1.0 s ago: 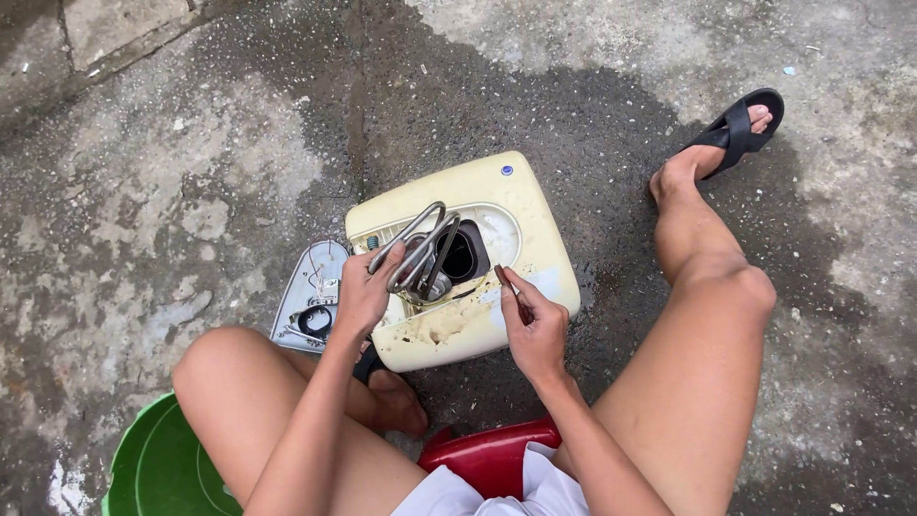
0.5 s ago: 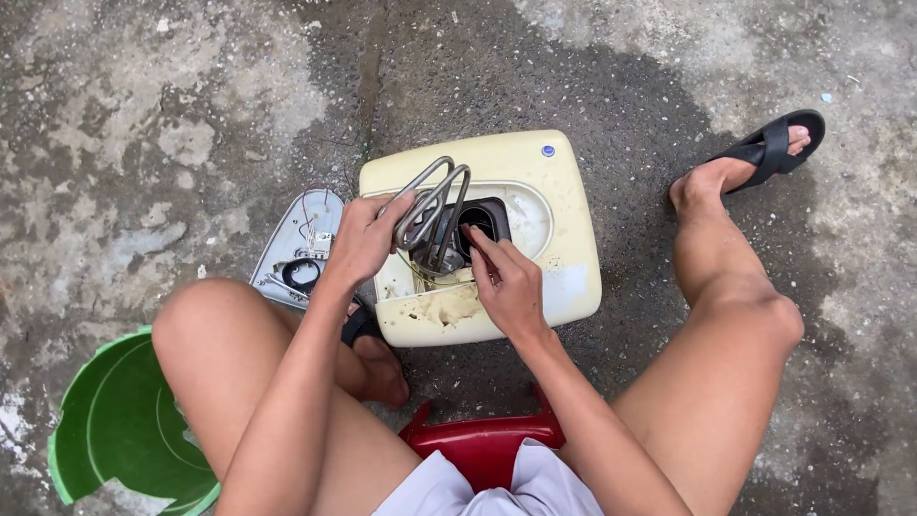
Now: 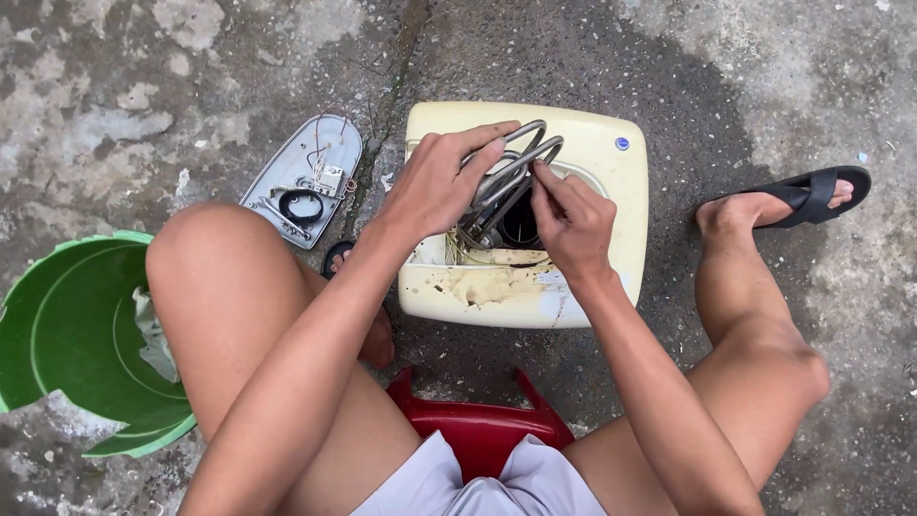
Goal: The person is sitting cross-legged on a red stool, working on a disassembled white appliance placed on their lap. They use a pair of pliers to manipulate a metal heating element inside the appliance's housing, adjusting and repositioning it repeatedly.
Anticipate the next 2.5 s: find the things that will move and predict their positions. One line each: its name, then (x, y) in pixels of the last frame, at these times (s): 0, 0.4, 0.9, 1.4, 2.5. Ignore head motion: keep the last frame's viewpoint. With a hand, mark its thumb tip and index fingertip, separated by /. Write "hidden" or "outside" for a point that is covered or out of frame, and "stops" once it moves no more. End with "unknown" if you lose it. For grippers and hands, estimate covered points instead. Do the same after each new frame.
looped metal heating element: (506, 176) (519, 171) (527, 174) (531, 174) (572, 183)
left hand: (498, 134)/(524, 119) (521, 138)/(535, 122) (536, 131)/(551, 123) (536, 137)/(554, 122) (576, 166)/(584, 146)
right hand: (534, 186)/(528, 174) (503, 209)/(501, 216) (536, 201)/(533, 219) (547, 194)/(555, 215) (565, 221)/(560, 243)

